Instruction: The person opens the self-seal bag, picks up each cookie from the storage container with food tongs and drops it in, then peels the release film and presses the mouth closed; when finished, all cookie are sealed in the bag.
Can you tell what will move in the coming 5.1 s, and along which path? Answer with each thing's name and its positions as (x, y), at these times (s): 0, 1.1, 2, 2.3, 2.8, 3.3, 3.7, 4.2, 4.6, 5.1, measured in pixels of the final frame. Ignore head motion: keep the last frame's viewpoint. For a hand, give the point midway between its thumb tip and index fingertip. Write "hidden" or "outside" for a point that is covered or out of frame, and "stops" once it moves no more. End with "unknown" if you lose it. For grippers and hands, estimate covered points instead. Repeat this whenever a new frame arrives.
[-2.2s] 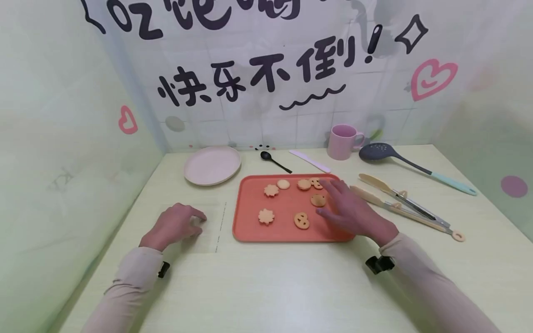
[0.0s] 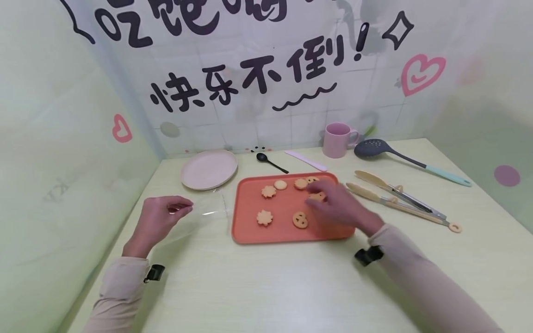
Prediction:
beige food tongs: (398, 199) (396, 197) (365, 196) (360, 196) (342, 192) (288, 196) (259, 207) (234, 212) (232, 216) (249, 211)
golden-brown round cookie: (316, 197) (316, 197) (316, 197) (312, 200) (294, 198) (244, 207) (217, 217) (193, 222) (193, 226) (191, 229)
right hand: (307, 195) (393, 192) (358, 197) (356, 196) (337, 193) (285, 200) (255, 209) (229, 214) (226, 220) (245, 215)

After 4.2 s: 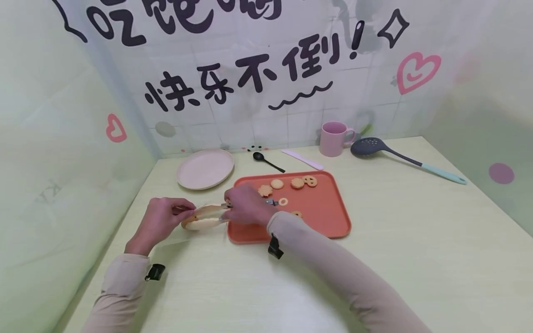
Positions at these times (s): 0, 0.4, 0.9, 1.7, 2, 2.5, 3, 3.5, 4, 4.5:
beige food tongs: (230, 212) (227, 216) (244, 211) (298, 204) (305, 206) (307, 207) (306, 210) (306, 211) (303, 211) (300, 209)
right hand: (225, 214) (222, 220) (241, 214) (291, 209) (297, 207) (301, 212) (299, 213) (300, 214) (299, 213) (295, 212)

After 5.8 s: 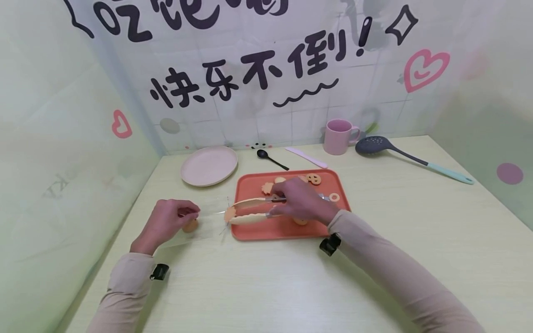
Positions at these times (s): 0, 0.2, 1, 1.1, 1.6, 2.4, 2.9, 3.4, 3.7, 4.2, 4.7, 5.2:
beige food tongs: (279, 207) (273, 208) (253, 211) (250, 212) (247, 211) (258, 209) (293, 195) (308, 188) (310, 189) (309, 190) (307, 191) (298, 197)
flower-shaped cookie: (230, 214) (225, 215) (209, 217) stops
flower-shaped cookie: (267, 188) (267, 188) (267, 188) (267, 188) (267, 188) (267, 188) (267, 188) (267, 188) (267, 188) (268, 188) (266, 189) (255, 195)
right hand: (272, 211) (268, 212) (245, 217) (242, 218) (241, 217) (250, 215) (284, 199) (300, 191) (303, 193) (301, 194) (300, 194) (292, 200)

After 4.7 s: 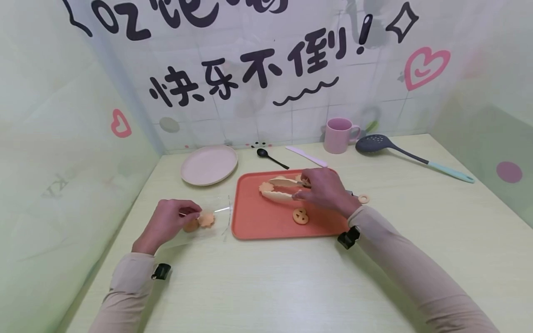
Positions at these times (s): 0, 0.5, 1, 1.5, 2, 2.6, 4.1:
beige food tongs: (307, 190) (298, 196) (290, 202) (279, 207) (262, 208) (247, 211) (257, 208)
flower-shaped cookie: (207, 220) (207, 220) (207, 220) (207, 220) (207, 220) (200, 220) (195, 221)
flower-shaped cookie: (266, 188) (255, 194) (245, 203) (232, 214) (218, 216) (207, 217) (208, 219)
right hand: (300, 193) (292, 199) (282, 205) (269, 210) (253, 211) (240, 216) (248, 213)

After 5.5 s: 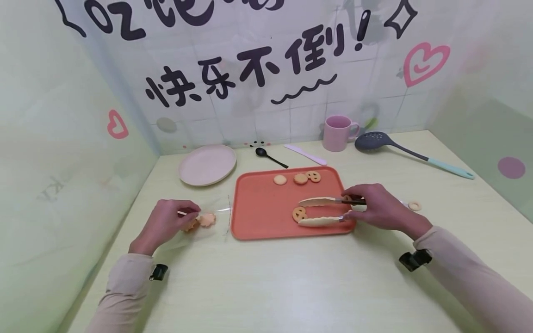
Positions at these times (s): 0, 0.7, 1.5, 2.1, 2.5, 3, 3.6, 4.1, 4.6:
beige food tongs: (351, 209) (327, 206) (289, 201) (266, 205) (256, 208) (249, 209) (246, 209) (261, 203) (312, 182)
round smiley-face cookie: (299, 215) (278, 213) (243, 208) (221, 215) (213, 216) (208, 216) stops
right hand: (343, 210) (320, 205) (281, 204) (257, 207) (251, 210) (245, 212) (241, 212) (254, 208) (302, 183)

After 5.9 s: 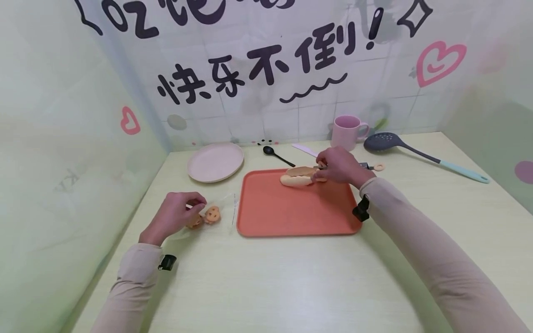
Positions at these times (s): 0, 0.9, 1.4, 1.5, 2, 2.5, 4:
beige food tongs: (326, 173) (307, 184) (282, 195) (277, 198) (268, 201) (265, 202) (253, 205)
small pale round cookie: (286, 179) (263, 194) (238, 209) (234, 210) (226, 212) (222, 213) (211, 213)
right hand: (317, 173) (298, 184) (273, 197) (268, 199) (259, 203) (255, 205) (243, 208)

